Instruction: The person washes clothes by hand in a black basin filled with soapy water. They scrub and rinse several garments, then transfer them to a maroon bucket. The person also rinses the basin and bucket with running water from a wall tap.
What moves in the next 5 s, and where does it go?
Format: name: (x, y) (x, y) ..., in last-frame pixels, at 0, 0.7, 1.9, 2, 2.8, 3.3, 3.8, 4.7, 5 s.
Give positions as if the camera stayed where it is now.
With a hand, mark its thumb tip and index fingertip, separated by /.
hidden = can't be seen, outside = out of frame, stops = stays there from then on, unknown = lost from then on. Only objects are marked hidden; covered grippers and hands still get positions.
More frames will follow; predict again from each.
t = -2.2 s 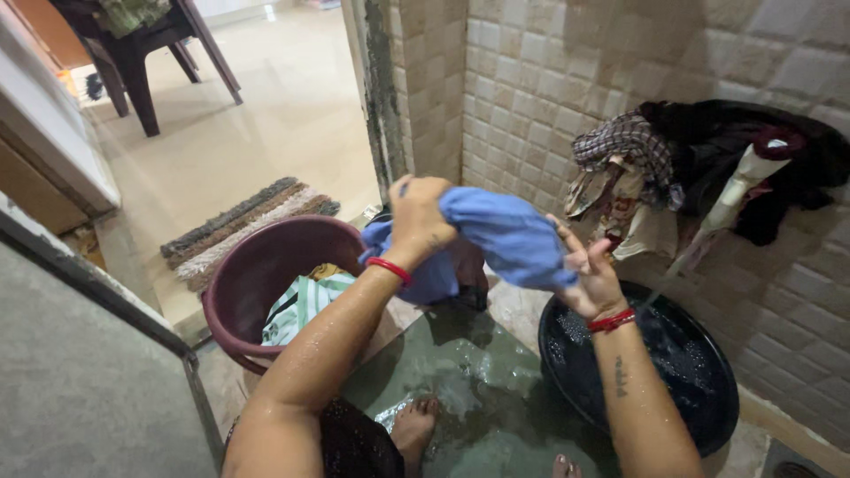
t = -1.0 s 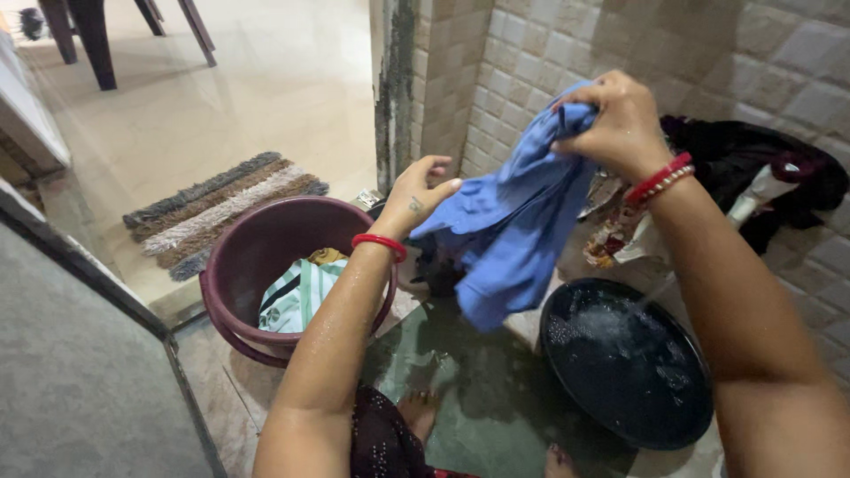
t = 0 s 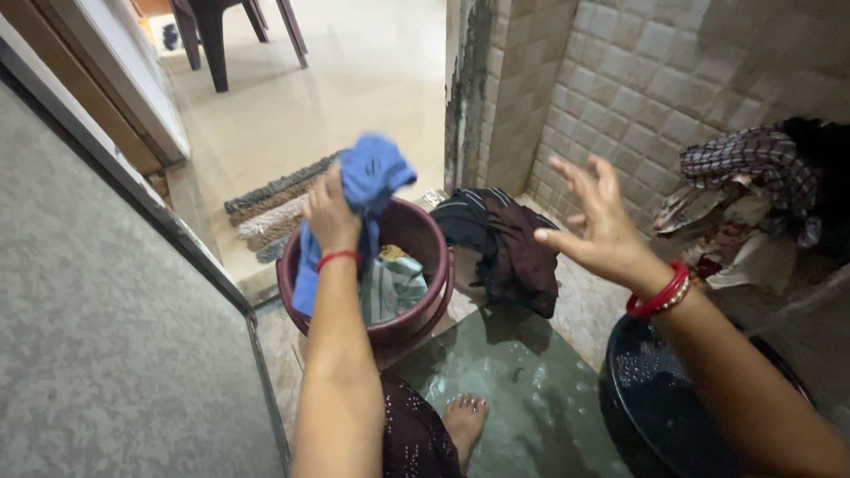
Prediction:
blue garment: (352, 212) (364, 270) stops
black and maroon garment with white stripes: (511, 252) (543, 227) (617, 160) (644, 170) (704, 331) (670, 358) (620, 416) (680, 378) (618, 403)
left hand: (355, 205)/(337, 167) (514, 191)/(493, 186) (597, 138)/(593, 96) (623, 143)/(631, 91) (693, 330)/(715, 296) (647, 306)/(721, 349) (677, 343)/(665, 328) (677, 322)/(737, 344) (692, 328)/(702, 324)
right hand: (538, 240)/(555, 161) (638, 264)/(638, 219) (703, 258)/(729, 215) (740, 233)/(780, 196) (709, 148)/(702, 105) (792, 245)/(737, 165) (601, 290)/(590, 282) (695, 215)/(686, 208) (606, 274)/(598, 273)

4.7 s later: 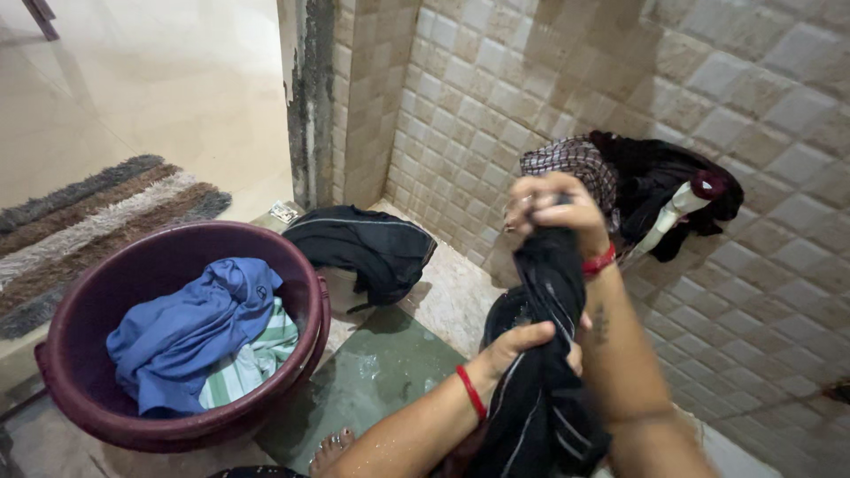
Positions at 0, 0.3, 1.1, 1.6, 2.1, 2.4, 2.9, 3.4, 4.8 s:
black and maroon garment with white stripes: (542, 365) (494, 395) (475, 403) (513, 343) (547, 384) (566, 361) (452, 303) (496, 312) (458, 295)
left hand: (537, 321)/(581, 329) (538, 311)/(543, 304) (545, 328)/(534, 317) (516, 301)/(550, 310) (508, 344)/(591, 380) (547, 387)/(574, 308) (484, 283)/(497, 249) (502, 273)/(496, 261) (509, 282)/(505, 264)
right hand: (539, 224)/(532, 218) (467, 275)/(460, 275) (477, 282)/(478, 282) (568, 282)/(553, 204) (617, 259)/(610, 266) (677, 193)/(659, 189) (549, 391)/(539, 369) (448, 331)/(432, 312) (541, 275)/(542, 211)

